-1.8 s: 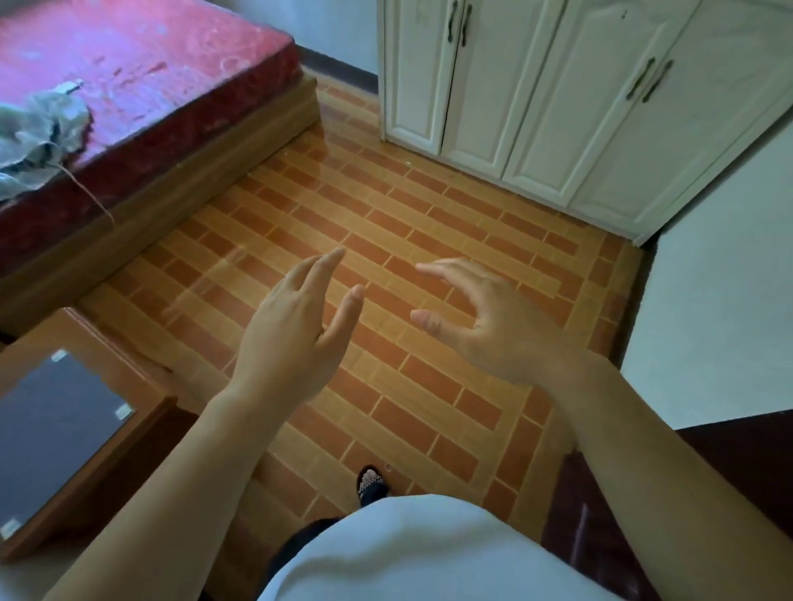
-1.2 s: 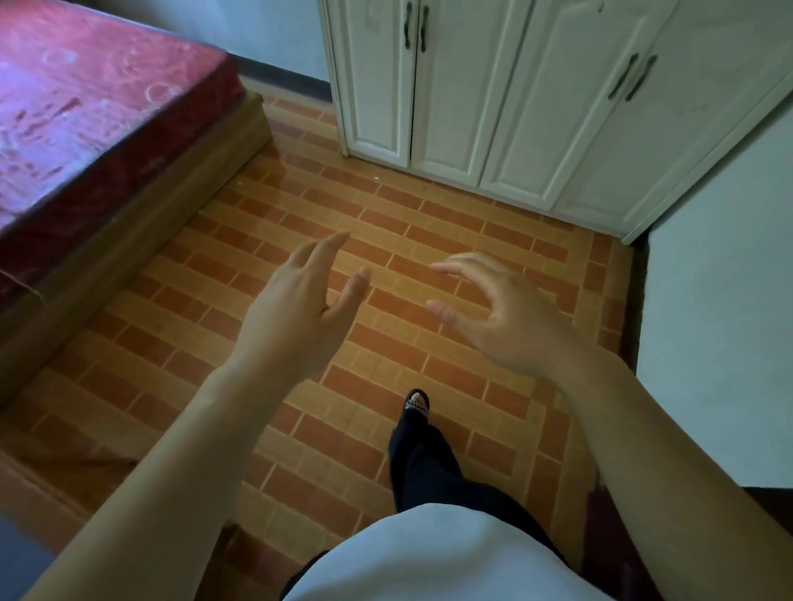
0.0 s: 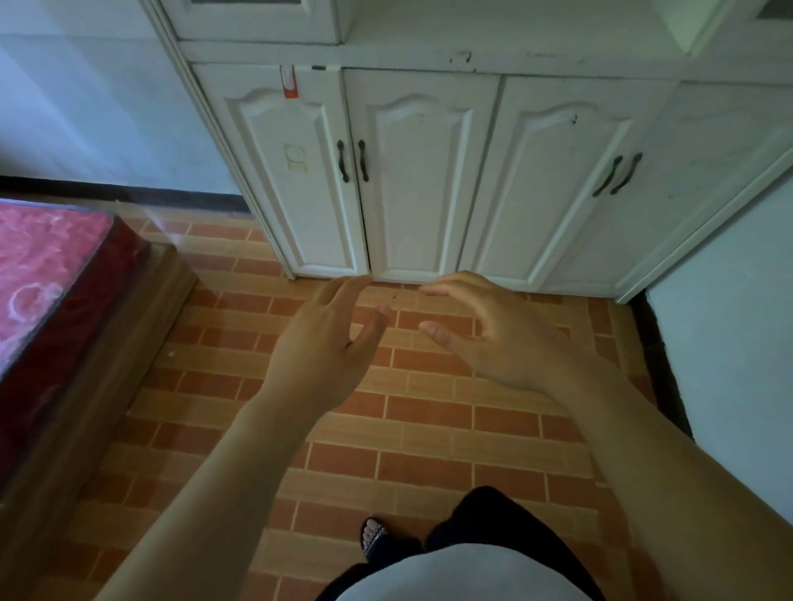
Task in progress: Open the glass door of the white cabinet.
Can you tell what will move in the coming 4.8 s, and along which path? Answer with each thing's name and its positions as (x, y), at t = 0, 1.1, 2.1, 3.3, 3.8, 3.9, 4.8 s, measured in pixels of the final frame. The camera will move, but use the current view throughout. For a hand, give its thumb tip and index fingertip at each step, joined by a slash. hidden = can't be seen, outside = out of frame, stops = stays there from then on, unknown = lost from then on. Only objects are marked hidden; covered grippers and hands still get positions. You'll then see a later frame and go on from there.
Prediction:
left hand: (389, 303)/(377, 268) (483, 58)/(466, 50) outside outside outside outside outside
right hand: (419, 322)/(416, 285) (507, 54)/(499, 43) outside outside outside outside outside

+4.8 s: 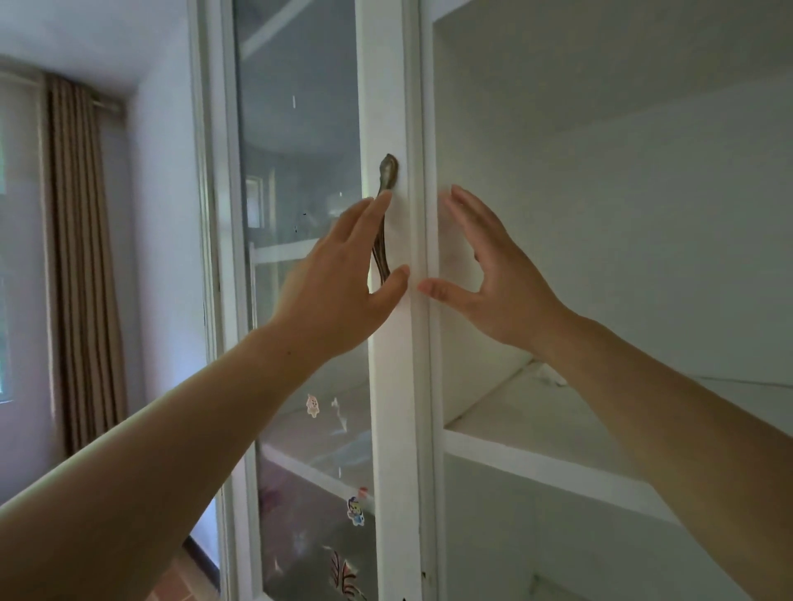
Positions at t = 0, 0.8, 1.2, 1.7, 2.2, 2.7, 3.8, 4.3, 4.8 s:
white-framed glass cabinet door: (312, 223) (306, 215) (298, 219) (303, 221) (298, 215) (269, 218) (45, 189) outside (13, 159)
left hand: (411, 266)/(388, 187) (394, 249)/(384, 178) (397, 254)/(382, 180) (375, 259)/(369, 183) (362, 259)/(361, 183) (345, 260)/(337, 177) (212, 259)/(187, 149) (177, 255)/(162, 151) (229, 220)/(153, 79)
right hand: (416, 277)/(445, 189) (420, 285)/(444, 200) (422, 304)/(444, 219) (425, 332)/(445, 234) (403, 332)/(442, 226) (359, 406)/(383, 326) (149, 470)/(197, 369) (65, 500)/(140, 374) (104, 506)/(180, 381)

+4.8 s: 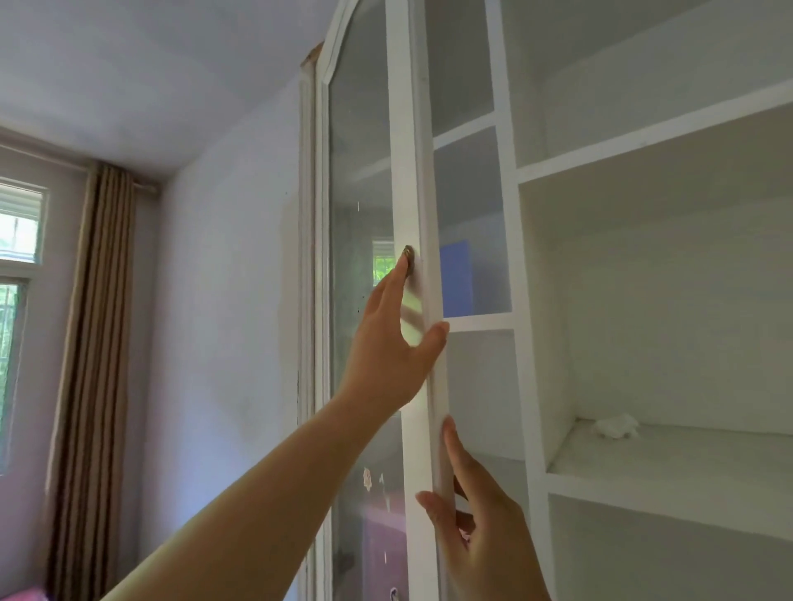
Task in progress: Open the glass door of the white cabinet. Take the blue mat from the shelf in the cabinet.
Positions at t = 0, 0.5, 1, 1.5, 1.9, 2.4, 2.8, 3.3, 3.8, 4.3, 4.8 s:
white-framed glass cabinet door: (369, 297) (361, 302) (324, 309) (291, 307) (291, 309) (253, 317) (217, 319) (205, 317) (202, 319) (201, 329) (201, 329)
left hand: (450, 324)/(412, 245) (431, 320)/(392, 247) (324, 325)/(289, 246) (247, 328)/(221, 251) (220, 328)/(201, 252) (121, 333)/(124, 264) (57, 359)/(66, 287) (46, 361)/(61, 298) (50, 361)/(51, 302) (16, 362)/(9, 293) (211, 425)/(222, 354)
right hand: (414, 508)/(446, 426) (386, 505)/(420, 425) (252, 521)/(304, 437) (150, 544)/(200, 450) (142, 541)/(191, 447) (22, 533)/(76, 448) outside/(13, 441) outside/(25, 437) outside/(5, 439) (42, 489)/(106, 441) (251, 488)/(282, 438)

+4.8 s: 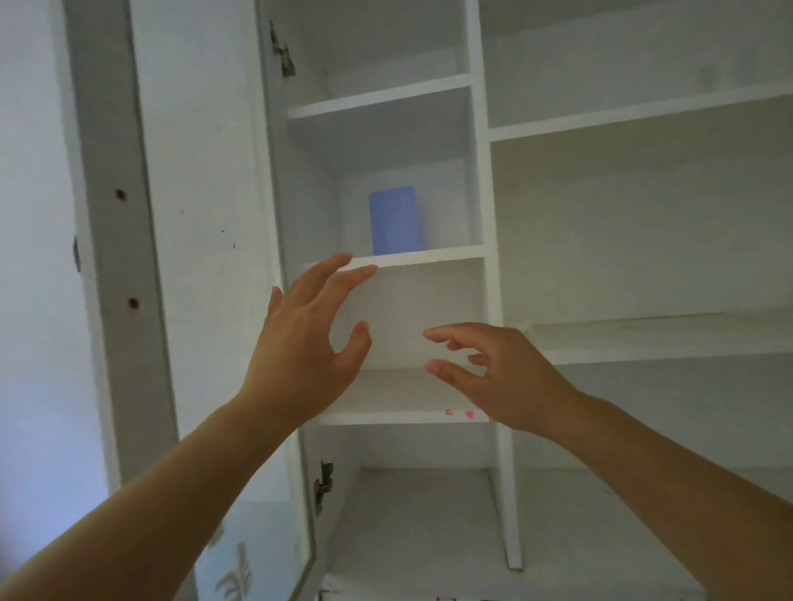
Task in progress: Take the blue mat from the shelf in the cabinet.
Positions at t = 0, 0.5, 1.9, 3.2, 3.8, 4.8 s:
blue L-shaped mat (bookend): (395, 222) (395, 222) (395, 222) (396, 233) (394, 230) (402, 255)
left hand: (367, 324)/(368, 266) (418, 283)/(413, 246) (375, 193)/(369, 175) (379, 209)/(367, 196) (372, 194)/(362, 180) (380, 201)/(362, 174)
right hand: (425, 360)/(418, 329) (451, 290)/(445, 265) (389, 194)/(390, 177) (383, 200)/(387, 178) (382, 194)/(381, 167) (391, 200)/(393, 168)

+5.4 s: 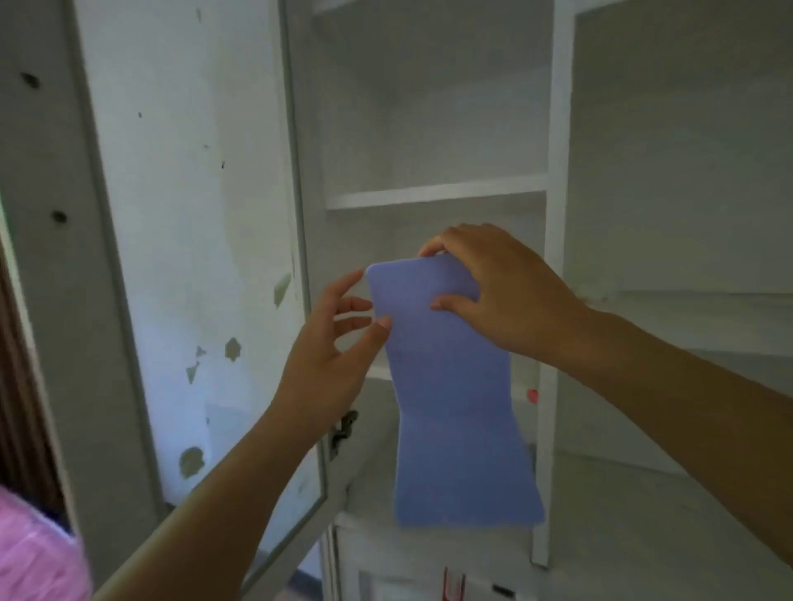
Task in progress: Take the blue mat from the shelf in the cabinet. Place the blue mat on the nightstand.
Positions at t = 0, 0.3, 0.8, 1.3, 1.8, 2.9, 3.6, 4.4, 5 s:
blue L-shaped mat (bookend): (456, 390) (379, 585) outside hidden hidden hidden hidden hidden hidden
left hand: (389, 316)/(371, 270) (270, 567)/(256, 489) unknown
right hand: (427, 296)/(423, 257) (368, 474)/(354, 447) outside unknown

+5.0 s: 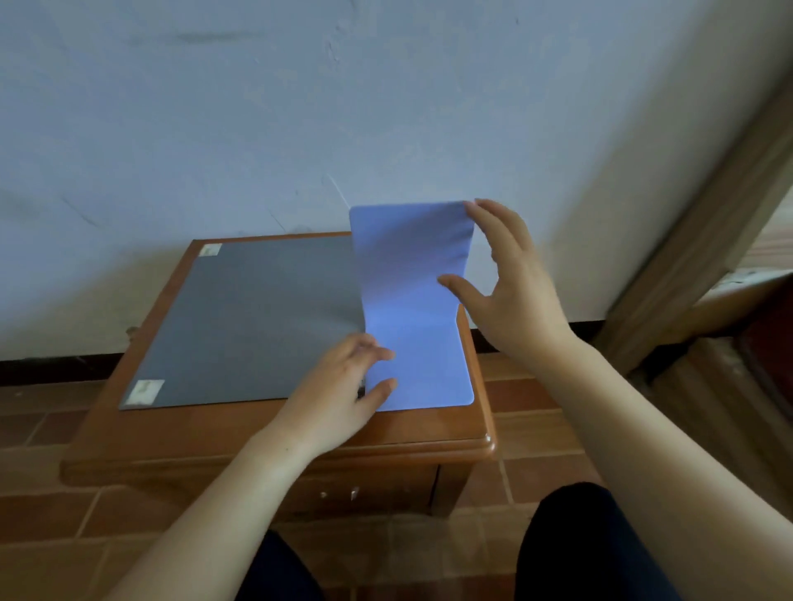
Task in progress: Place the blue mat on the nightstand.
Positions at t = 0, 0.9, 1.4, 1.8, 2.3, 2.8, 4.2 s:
blue L-shaped mat (bookend): (413, 304) (410, 283) (405, 266) (406, 253) (402, 230) (397, 215) (408, 206)
left hand: (395, 377)/(396, 348) (399, 368)/(404, 332) (397, 358)/(397, 322) (393, 343)/(400, 314) (393, 313)/(396, 288) (389, 298)/(390, 271) (398, 280)/(395, 250)
right hand: (446, 273)/(470, 208) (420, 364)/(424, 321) (416, 356)/(414, 317) (418, 340)/(419, 308) (411, 309)/(412, 283) (404, 289)/(405, 265) (415, 281)/(417, 256)

